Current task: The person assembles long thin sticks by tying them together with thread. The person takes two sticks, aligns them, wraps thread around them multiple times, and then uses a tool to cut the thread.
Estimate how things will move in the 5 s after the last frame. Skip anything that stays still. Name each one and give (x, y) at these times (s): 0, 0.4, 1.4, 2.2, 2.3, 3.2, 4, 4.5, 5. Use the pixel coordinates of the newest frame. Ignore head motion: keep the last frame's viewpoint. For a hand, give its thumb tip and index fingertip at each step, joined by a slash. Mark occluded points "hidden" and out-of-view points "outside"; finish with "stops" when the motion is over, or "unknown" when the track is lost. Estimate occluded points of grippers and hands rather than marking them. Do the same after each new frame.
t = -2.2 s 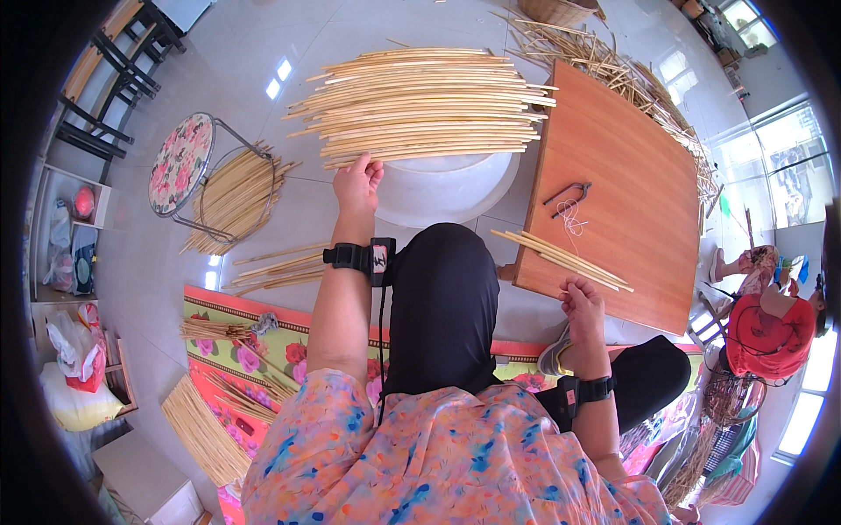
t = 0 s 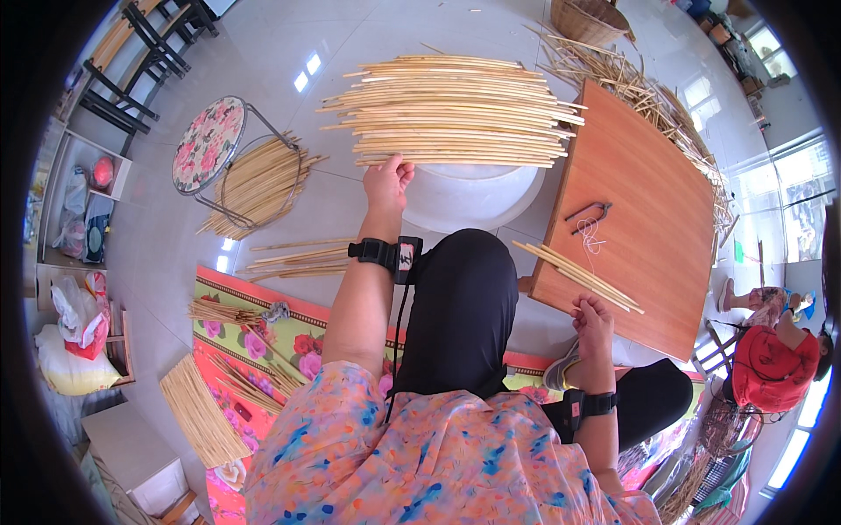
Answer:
pair of long thin sticks: hidden hidden (454, 164) (531, 178) (566, 204) (668, 268) (658, 276) (658, 282) (665, 280)
right hand: (583, 301)/(581, 296) (583, 300)/(580, 297) (577, 302)/(574, 298) (611, 312)/(606, 305) (634, 321)/(628, 313) (687, 281)/(677, 278) (671, 281)/(664, 278) (667, 281)/(659, 274) (695, 269)/(686, 261)

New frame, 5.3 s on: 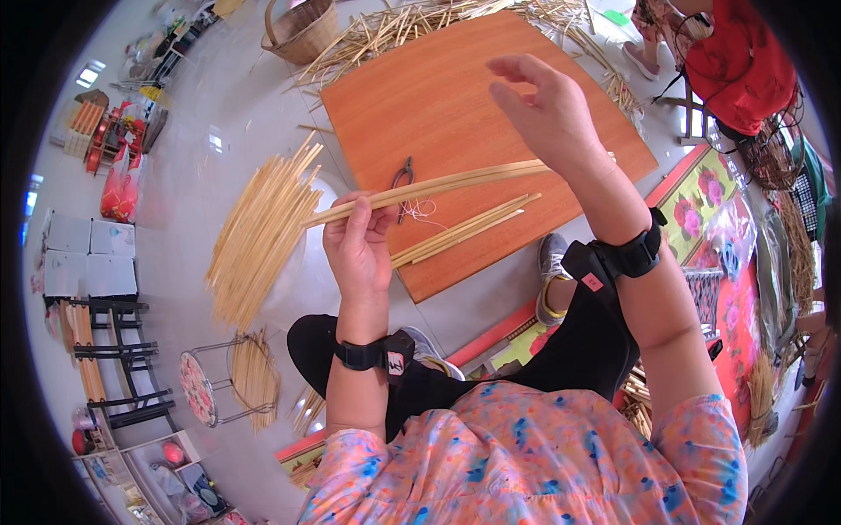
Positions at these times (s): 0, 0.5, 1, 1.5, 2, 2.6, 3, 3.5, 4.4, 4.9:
pair of long thin sticks: (453, 181) (406, 163) (386, 167) (390, 164) (379, 169) (383, 169) (392, 163) (395, 171) (423, 202) (429, 199)
left hand: (358, 200)/(363, 195) (281, 225)/(286, 213) (280, 223)/(283, 212) (289, 215)/(295, 207) (292, 216)/(296, 207) (301, 209)/(304, 202) (294, 214)/(298, 205) (296, 215)/(298, 205) (364, 206)/(369, 201) (366, 205)/(372, 200)
right hand: (493, 85)/(492, 67) (561, 72)/(549, 76) (541, 93)/(529, 105) (544, 92)/(530, 102) (551, 92)/(538, 97) (549, 92)/(540, 99) (540, 91)/(529, 100) (568, 77)/(555, 84) (446, 197)/(450, 202) (443, 199)/(445, 199)

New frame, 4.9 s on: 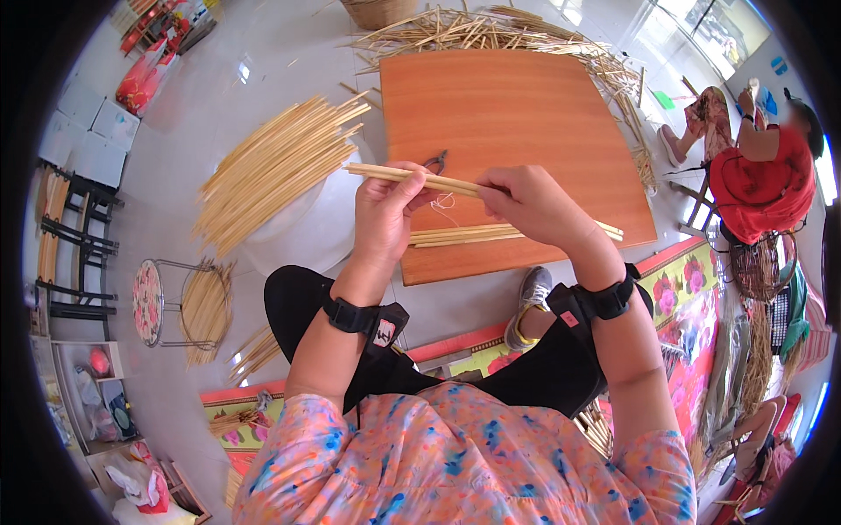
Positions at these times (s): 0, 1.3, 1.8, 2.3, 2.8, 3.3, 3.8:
pair of long thin sticks: (473, 189) (516, 154) (557, 137) (555, 128) (502, 141) (480, 148) (487, 144)
white thread with needle: (443, 202) (443, 202) (444, 207) (451, 200) (448, 207) (461, 185) (469, 175)
left hand: (415, 171)/(421, 169) (438, 184)/(436, 183) (437, 199)/(431, 199) (443, 170)/(438, 175) (443, 172)/(449, 163) (456, 186)/(454, 189) (458, 195)/(463, 188)
right hand: (485, 194)/(484, 195) (524, 161)/(521, 166) (563, 143)/(559, 147) (561, 134)/(561, 138) (511, 154)/(509, 161) (489, 162)/(485, 171) (493, 154)/(486, 166)

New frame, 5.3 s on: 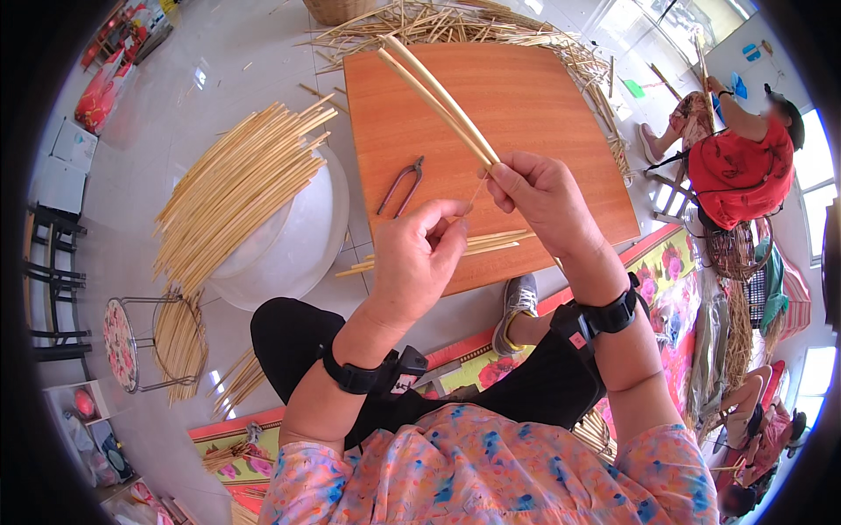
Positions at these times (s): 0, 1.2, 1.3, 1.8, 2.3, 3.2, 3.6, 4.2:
pair of long thin sticks: (489, 157) (481, 164) (480, 164) (481, 167) (481, 169) (468, 178) (466, 175) (457, 180)
white thread with needle: (473, 197) (463, 195) (463, 191) (465, 192) (467, 190) (464, 189) stops
left hand: (459, 223)/(463, 211) (451, 209)/(453, 203) (448, 206)/(451, 201) (451, 203)/(454, 199) (455, 202)/(458, 201) (457, 190)/(459, 192) (457, 188)/(459, 191) (455, 182)/(444, 187)
right hand: (494, 166)/(481, 179) (484, 169)/(467, 179) (483, 169)/(466, 179) (484, 172)/(465, 183) (483, 176)/(471, 187) (473, 185)/(477, 167) (470, 191)/(475, 166) (469, 206)/(465, 177)

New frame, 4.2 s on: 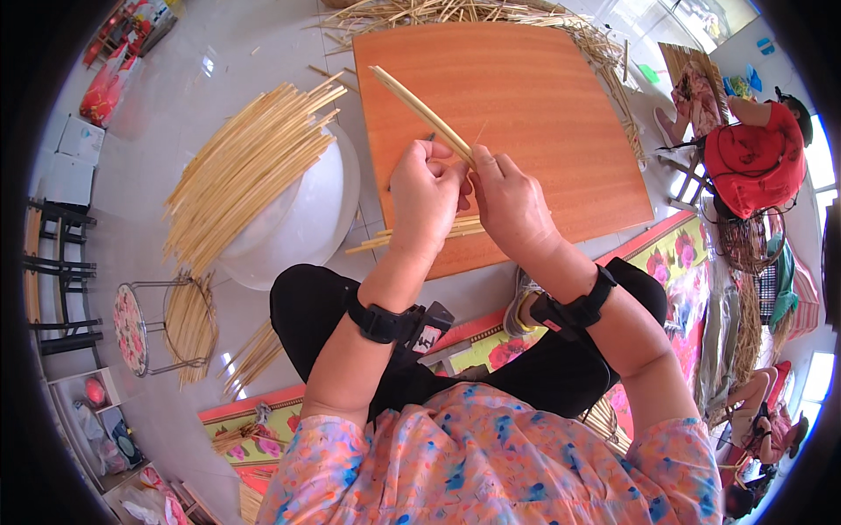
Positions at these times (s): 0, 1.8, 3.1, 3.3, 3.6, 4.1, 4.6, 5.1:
pair of long thin sticks: (468, 155) (469, 148) (481, 184) (477, 193) (482, 194) (479, 195) stops
white thread with needle: (470, 160) (434, 181) (430, 129) (424, 123) (429, 164) (437, 181) (426, 174) (447, 210)
small bundle of threaded sticks: (461, 227) (461, 227) (461, 227) (461, 227) (461, 227) (461, 227) (460, 207) (461, 207)
left hand: (465, 156)/(455, 161) (428, 89)/(419, 99) (402, 18)/(408, 28) (405, 28)/(407, 40) (420, 114)/(421, 112) (431, 175)/(432, 177) (420, 154)/(427, 156) (428, 189)/(428, 191)
right hand: (480, 181)/(476, 151) (452, 155)/(447, 144) (452, 188)/(448, 182) (458, 198)/(454, 193) (461, 198)/(456, 193) (460, 200)/(455, 195) (458, 210)/(452, 206) (456, 209)/(445, 197)

